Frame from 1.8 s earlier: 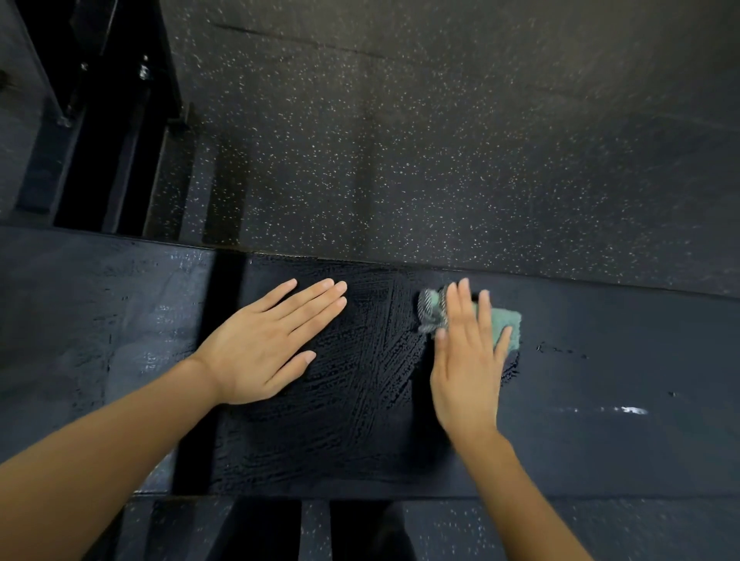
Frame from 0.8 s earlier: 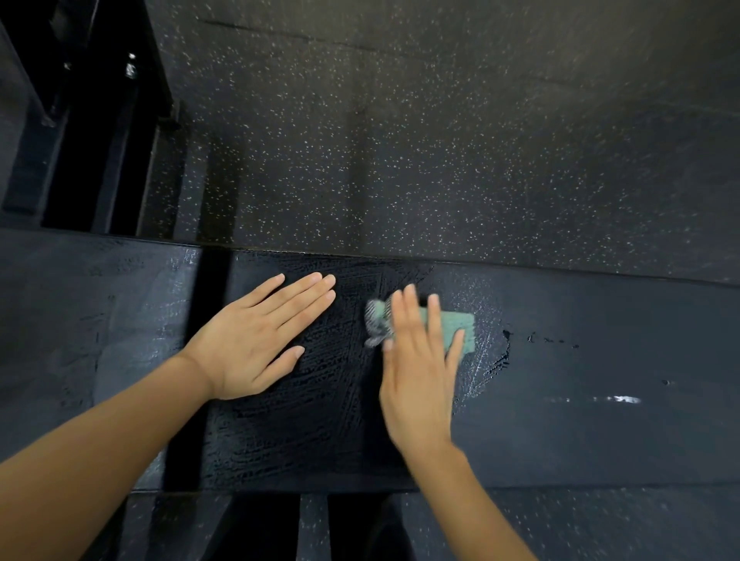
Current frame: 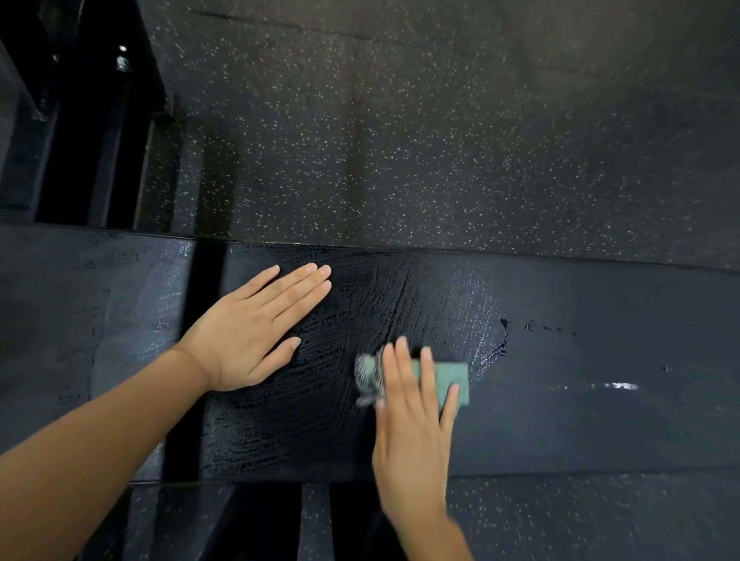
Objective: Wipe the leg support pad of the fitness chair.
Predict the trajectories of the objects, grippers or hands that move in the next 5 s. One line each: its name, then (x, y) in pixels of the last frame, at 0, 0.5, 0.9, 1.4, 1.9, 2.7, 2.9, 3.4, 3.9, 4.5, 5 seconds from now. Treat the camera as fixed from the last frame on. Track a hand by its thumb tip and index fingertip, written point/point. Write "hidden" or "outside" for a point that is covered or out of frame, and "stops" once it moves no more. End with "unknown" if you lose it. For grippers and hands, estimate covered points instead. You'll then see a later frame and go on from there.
teal cleaning cloth: (413, 381) (289, 447) (400, 443) (356, 417) (497, 354) (486, 382) (505, 315) (524, 326) (528, 333) (497, 331) (510, 262)
left hand: (297, 334)/(321, 279) (296, 334)/(320, 279) (297, 334)/(319, 280) (297, 335)/(321, 280) (300, 330)/(319, 277) (348, 327)/(350, 270) (379, 324)/(377, 267) (396, 326)/(397, 269) (419, 328)/(420, 271) (429, 326)/(432, 268) (431, 325)/(434, 268)
right hand: (386, 403)/(393, 346) (253, 483)/(271, 408) (371, 471)/(381, 404) (319, 433)/(333, 376) (476, 354)/(484, 310) (466, 394)/(467, 341) (485, 323)/(491, 277) (504, 338)/(502, 293) (509, 342)/(505, 297) (472, 343)/(470, 297) (492, 267)/(490, 225)

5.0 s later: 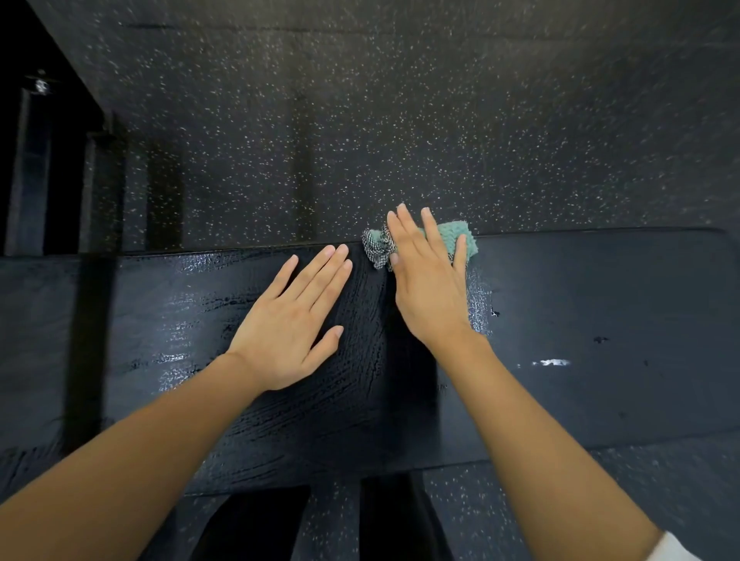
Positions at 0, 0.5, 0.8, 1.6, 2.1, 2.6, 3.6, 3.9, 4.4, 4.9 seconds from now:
teal cleaning cloth: (420, 244) (423, 381) (413, 296) (419, 417) (424, 427) (473, 339) (492, 316) (498, 275) (483, 350) (482, 250)
left hand: (340, 320)/(341, 260) (340, 320)/(341, 260) (340, 319)/(341, 259) (339, 319)/(341, 259) (338, 320)/(341, 260) (339, 321)/(341, 260) (351, 319)/(347, 259) (363, 317)/(359, 257) (390, 312)/(383, 252) (389, 314)/(385, 253)
right hand: (402, 251)/(396, 209) (401, 403)/(392, 351) (394, 309)/(388, 263) (398, 441)/(391, 377) (398, 454)/(397, 392) (449, 354)/(454, 298) (472, 323)/(473, 278) (476, 284)/(481, 240) (461, 365)/(458, 314) (463, 260)/(461, 217)

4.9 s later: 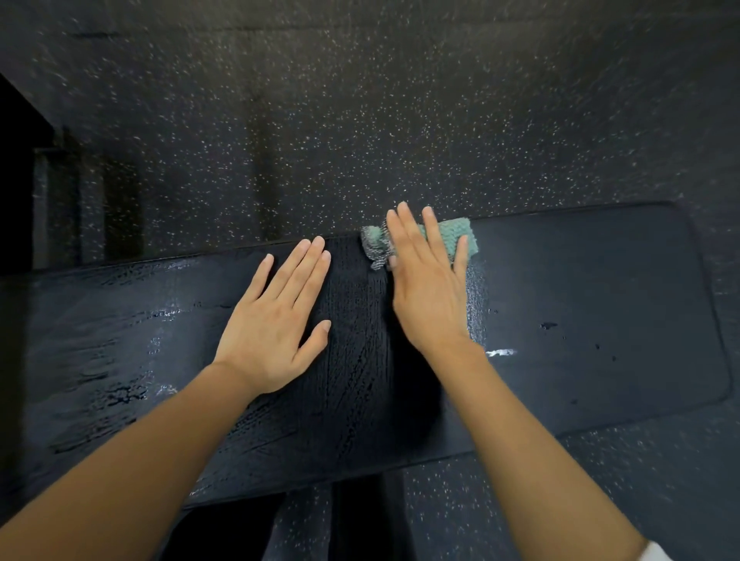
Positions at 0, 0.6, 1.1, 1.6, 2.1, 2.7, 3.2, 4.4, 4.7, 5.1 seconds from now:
teal cleaning cloth: (420, 242) (427, 254) (505, 256) (420, 314) (535, 311) (468, 346) (431, 378) (503, 421) (386, 426) (443, 322)
right hand: (401, 254)/(396, 209) (398, 263)/(403, 218) (491, 268)/(485, 223) (393, 329)/(395, 281) (511, 315)/(526, 272) (451, 362)/(445, 311) (403, 392)/(412, 339) (473, 427)/(487, 378) (351, 434)/(361, 387) (423, 338)/(419, 288)

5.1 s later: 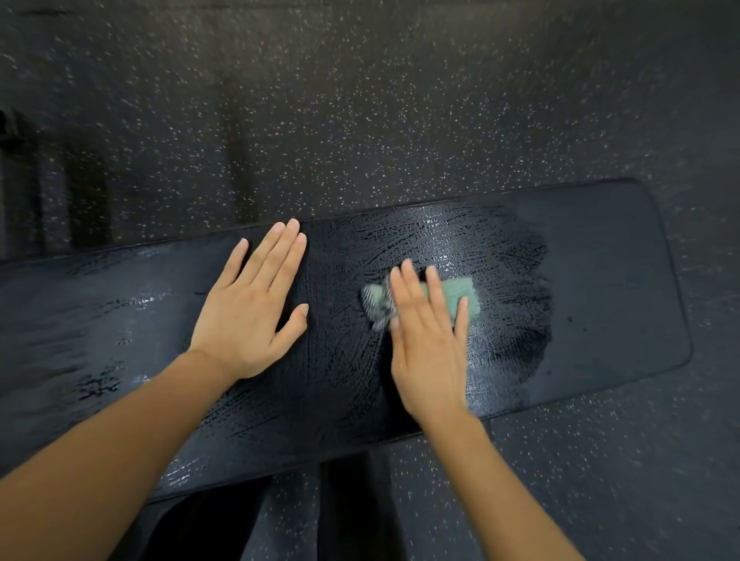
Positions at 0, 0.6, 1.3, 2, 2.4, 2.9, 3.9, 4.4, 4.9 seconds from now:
teal cleaning cloth: (421, 301) (425, 371) (433, 237) (493, 255) (524, 263) (531, 232) (511, 213) (553, 212) (588, 224)
left hand: (303, 299)/(296, 235) (304, 298)/(295, 235) (306, 298)/(296, 234) (341, 288)/(329, 227) (479, 319)/(471, 261) (479, 321)/(472, 260) (457, 308)/(447, 254) stops
right hand: (401, 317)/(396, 269) (403, 390)/(399, 337) (414, 244)/(416, 200) (473, 264)/(476, 219) (503, 281)/(505, 236) (512, 244)/(514, 200) (500, 231)/(491, 186) (528, 221)/(538, 174) (575, 240)/(569, 197)

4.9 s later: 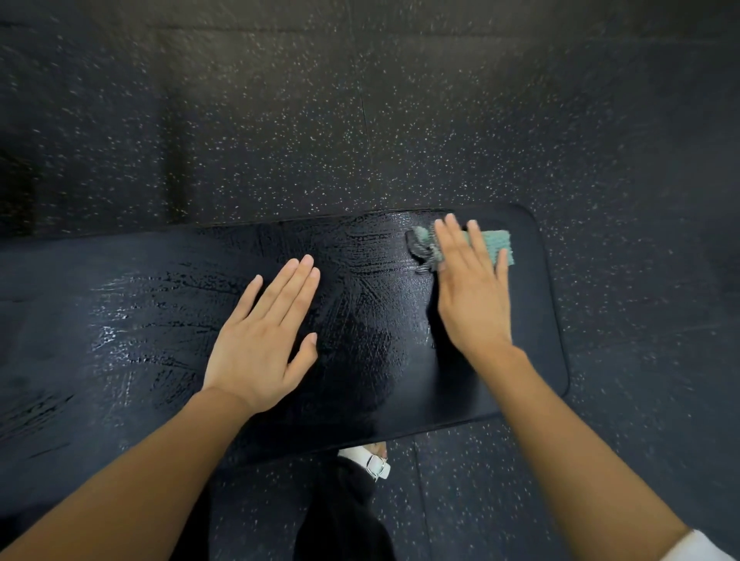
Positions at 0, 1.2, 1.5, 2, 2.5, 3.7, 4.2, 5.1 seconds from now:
teal cleaning cloth: (460, 248) (458, 328) (374, 362) (478, 354) (369, 390) (485, 363) (394, 353) (424, 328)
left hand: (312, 328)/(309, 270) (308, 328)/(309, 272) (309, 329)/(309, 272) (309, 328)/(309, 271) (309, 329)/(310, 271) (309, 329)/(310, 271) (309, 328)/(309, 271) (337, 321)/(325, 266)
right hand: (448, 263)/(442, 219) (430, 341)/(445, 294) (352, 390)/(349, 333) (457, 366)/(466, 320) (354, 429)/(345, 367) (463, 374)/(472, 329) (383, 385)/(370, 332) (421, 360)/(398, 310)

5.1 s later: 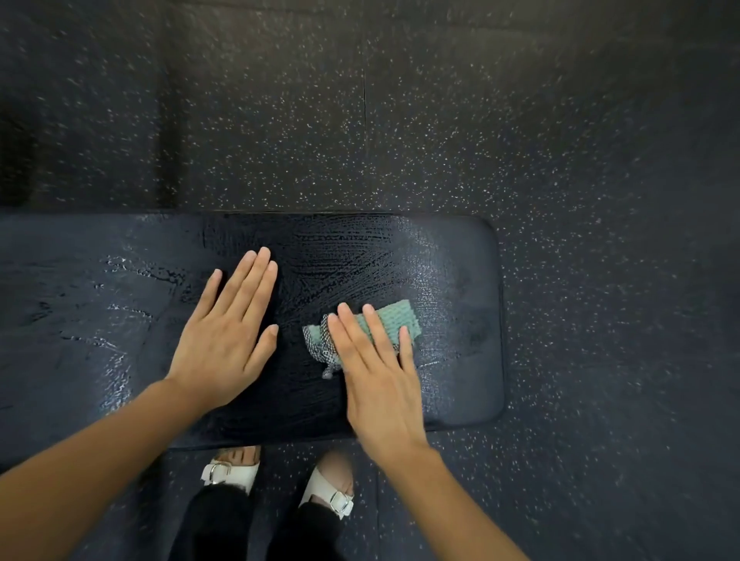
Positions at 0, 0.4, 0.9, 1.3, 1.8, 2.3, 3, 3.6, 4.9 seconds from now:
teal cleaning cloth: (362, 334) (471, 268) (394, 246) (436, 225) (440, 223) (463, 317) (469, 248) (465, 341) (470, 330)
left hand: (274, 319)/(269, 263) (300, 309)/(293, 255) (313, 306)/(310, 252) (313, 307)/(310, 251) (317, 303)/(310, 250) (349, 297)/(329, 246) (367, 303)/(341, 252) (375, 322)/(349, 270) (376, 345)/(355, 288)
right hand: (355, 366)/(337, 314) (461, 285)/(465, 238) (386, 271)/(377, 221) (411, 232)/(431, 183) (433, 246)/(423, 199) (445, 344)/(443, 292) (462, 277)/(451, 224) (470, 377)/(442, 320) (462, 360)/(455, 300)

